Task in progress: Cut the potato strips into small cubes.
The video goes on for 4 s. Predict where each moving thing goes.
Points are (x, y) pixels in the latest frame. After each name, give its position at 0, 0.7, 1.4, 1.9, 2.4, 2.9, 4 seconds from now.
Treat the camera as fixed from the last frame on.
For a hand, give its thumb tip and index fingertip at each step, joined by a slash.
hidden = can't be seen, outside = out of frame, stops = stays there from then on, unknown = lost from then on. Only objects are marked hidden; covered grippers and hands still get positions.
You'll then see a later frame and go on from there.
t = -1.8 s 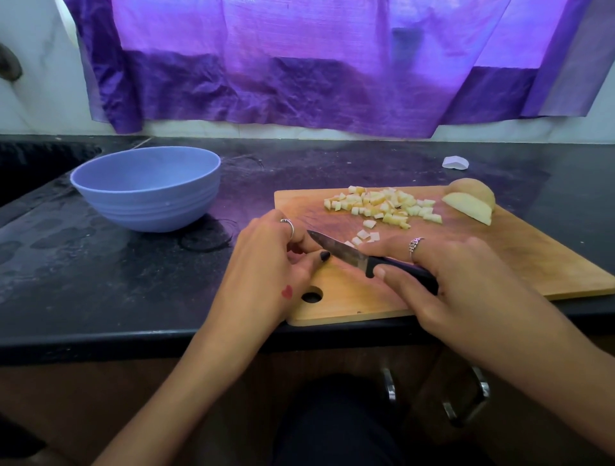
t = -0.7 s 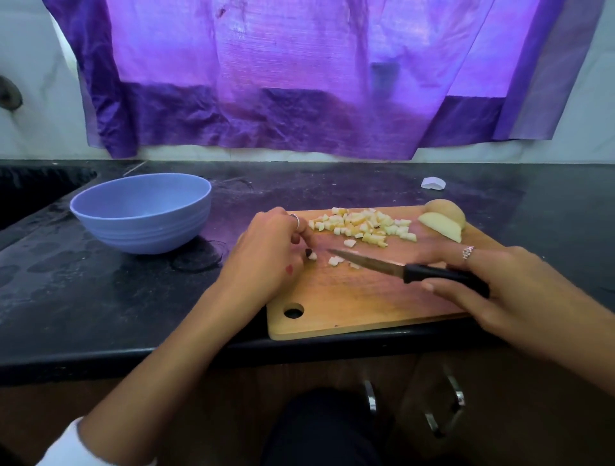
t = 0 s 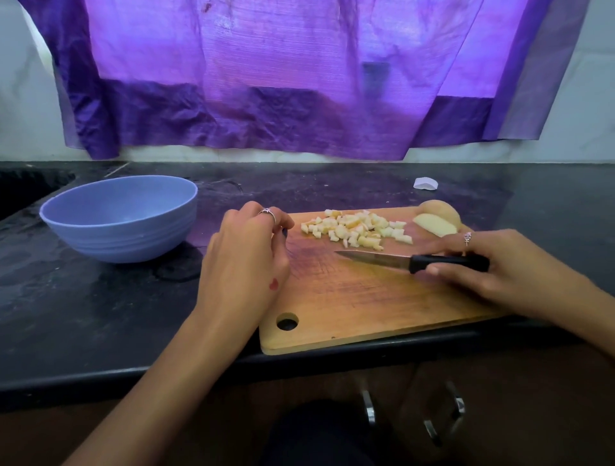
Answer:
black-handled paring knife: (410, 262) (492, 203) (500, 208) (500, 209) (493, 210) (506, 205) (377, 271)
potato wedge: (435, 225) (435, 225) (447, 231) (453, 231) (347, 223) (344, 275) (346, 273)
left hand: (279, 222)/(290, 215) (410, 222)/(448, 206) (427, 219)/(455, 227) (455, 233)/(461, 228) (360, 235)/(359, 223) (364, 232)/(328, 257) (373, 288)/(348, 236)
right hand: (430, 272)/(408, 255) (505, 214)/(499, 203) (520, 213)/(511, 207) (517, 212)/(510, 206) (512, 214)/(505, 208) (531, 208)/(520, 202) (383, 273)/(367, 263)

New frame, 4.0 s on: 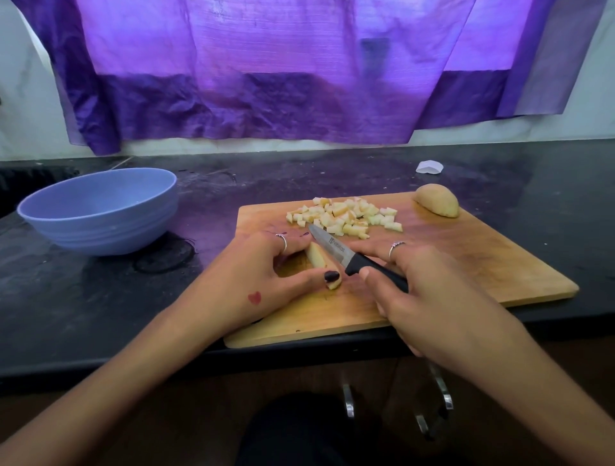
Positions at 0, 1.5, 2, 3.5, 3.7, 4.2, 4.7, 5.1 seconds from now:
black-handled paring knife: (352, 261) (333, 248) (343, 253) (350, 267) (359, 276) (368, 292) (380, 317) (413, 292)
left hand: (341, 279)/(327, 225) (338, 278)/(319, 249) (342, 279)/(327, 245) (348, 281)/(333, 235) (345, 278)/(333, 239) (344, 276)/(331, 237) (343, 277)/(332, 237) (339, 273)/(325, 243)
right hand: (355, 263)/(343, 252) (333, 250)/(319, 232) (336, 258)/(317, 237) (361, 289)/(344, 258) (357, 277)/(344, 254) (367, 300)/(354, 264) (384, 335)/(360, 289) (428, 304)/(401, 270)

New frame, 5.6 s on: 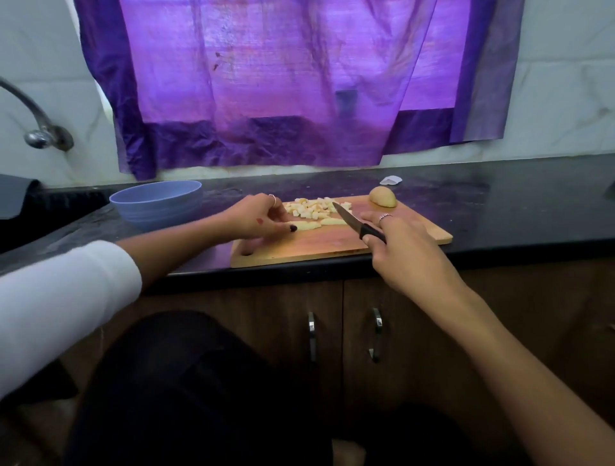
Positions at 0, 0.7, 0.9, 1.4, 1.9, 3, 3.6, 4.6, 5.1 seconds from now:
black-handled paring knife: (361, 228) (326, 223) (319, 221) (316, 222) (312, 220) (309, 223) (305, 226) (302, 226) (299, 222)
potato wedge: (304, 226) (298, 225) (296, 224) (294, 222) (296, 224) (294, 225) (291, 225) stops
right hand: (363, 230)/(360, 216) (329, 227)/(332, 237) (319, 224)/(309, 216) (313, 223)/(302, 208) (312, 224)/(301, 209) (310, 229)/(299, 212) (302, 227)/(289, 210) (297, 226)/(288, 208) (296, 222)/(285, 208)

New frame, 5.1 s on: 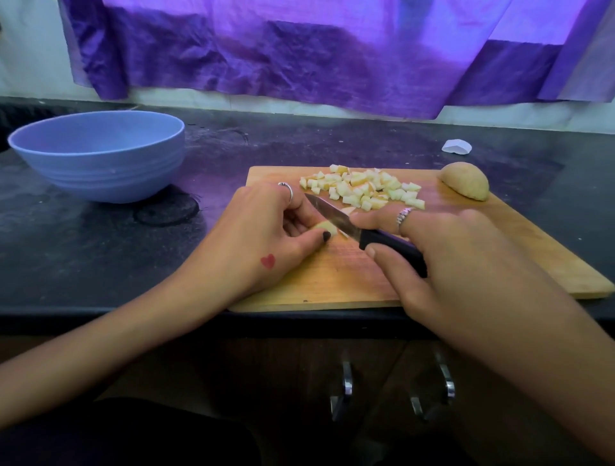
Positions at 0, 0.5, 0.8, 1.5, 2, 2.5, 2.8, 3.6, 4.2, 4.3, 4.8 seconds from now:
black-handled paring knife: (361, 236) (379, 260) (362, 247) (342, 243) (353, 247) (334, 238) (351, 268) (331, 253) (327, 250) (338, 262) (443, 279)
potato wedge: (328, 228) (322, 227) (321, 231) (319, 230) (319, 231) (317, 234) (316, 232) (310, 234) (309, 232) (310, 233) hidden
left hand: (328, 231)/(324, 233) (326, 230)/(320, 232) (318, 232)/(318, 231) (319, 231)/(311, 243) (323, 232)/(315, 245) (315, 234)/(310, 245) (319, 232)/(310, 245) (300, 233)/(304, 245) (302, 231)/(304, 246) (304, 230)/(305, 241) (331, 213)/(329, 214)
right hand: (358, 240)/(335, 202) (378, 265)/(353, 222) (359, 261)/(350, 223) (336, 237)/(327, 214) (352, 255)/(343, 228) (333, 242)/(320, 211) (346, 274)/(337, 238) (321, 251)/(319, 238) (330, 254)/(312, 225) (336, 270)/(317, 233) (463, 301)/(427, 284)

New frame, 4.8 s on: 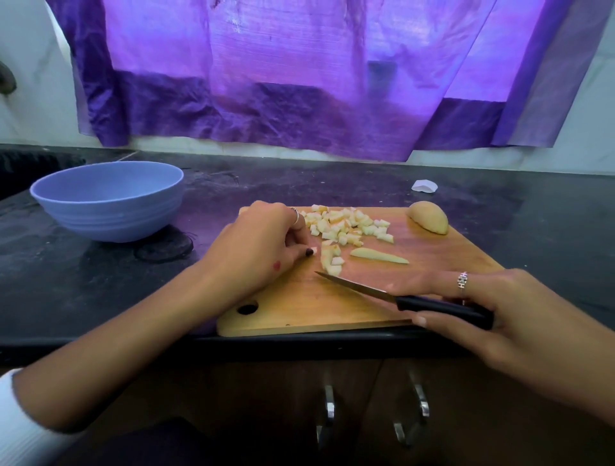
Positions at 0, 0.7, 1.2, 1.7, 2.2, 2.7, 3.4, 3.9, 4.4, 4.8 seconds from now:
black-handled paring knife: (398, 301) (461, 253) (488, 264) (461, 264) (473, 275) (447, 267) (444, 270) (458, 275) (433, 268) (443, 274)
thin potato strip: (379, 256) (388, 258) (414, 250) (414, 255) (415, 254) (417, 255) (417, 257) (416, 259) (413, 258) (411, 261)
left hand: (311, 248)/(309, 249) (376, 250)/(386, 247) (405, 248)/(401, 252) (402, 258)/(394, 259) (402, 254)/(392, 264) (412, 260)/(403, 272) (413, 258)/(404, 271) (410, 259)/(402, 273) (411, 258)/(399, 270) (405, 259)/(398, 271)
right hand: (410, 317)/(388, 306) (479, 254)/(456, 237) (499, 285)/(470, 255) (472, 275)/(445, 252) (483, 285)/(459, 264) (447, 273)/(430, 252) (444, 272)/(428, 258) (463, 292)/(445, 276) (432, 270)/(415, 248) (451, 286)/(433, 267)

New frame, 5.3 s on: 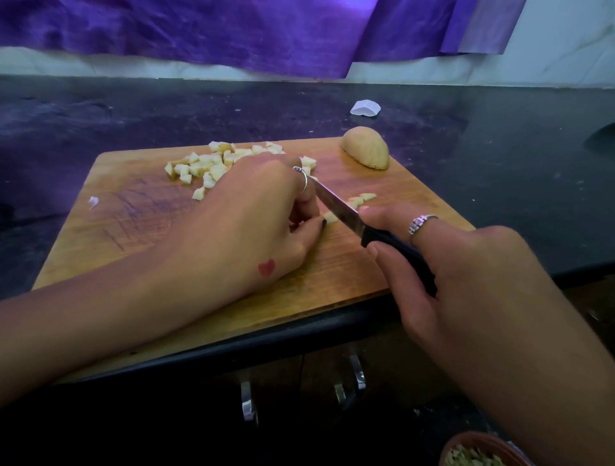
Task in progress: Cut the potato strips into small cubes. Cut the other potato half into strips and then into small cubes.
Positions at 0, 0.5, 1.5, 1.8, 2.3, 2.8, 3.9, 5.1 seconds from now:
black-handled paring knife: (365, 233) (386, 247) (359, 245) (434, 214) (344, 169) (344, 187) (459, 112) (360, 183)
potato half: (366, 148) (366, 148) (366, 148) (366, 148) (366, 148) (366, 148) (366, 148) (196, 185)
pile of diced potato: (215, 163) (215, 163) (215, 163) (215, 163) (215, 163) (234, 167) (331, 161) (331, 161)
left hand: (324, 215)/(316, 232) (327, 213)/(316, 233) (318, 216)/(318, 228) (301, 184)/(317, 179) (192, 58)/(221, 48) (194, 68)/(219, 57) (336, 142)/(343, 120) (183, 187)/(232, 147)
right hand: (369, 249)/(364, 224) (393, 266)/(374, 236) (355, 255)/(338, 210) (438, 226)/(420, 188) (351, 173)/(336, 152) (369, 189)/(356, 177) (474, 140)/(478, 129) (394, 184)/(379, 176)

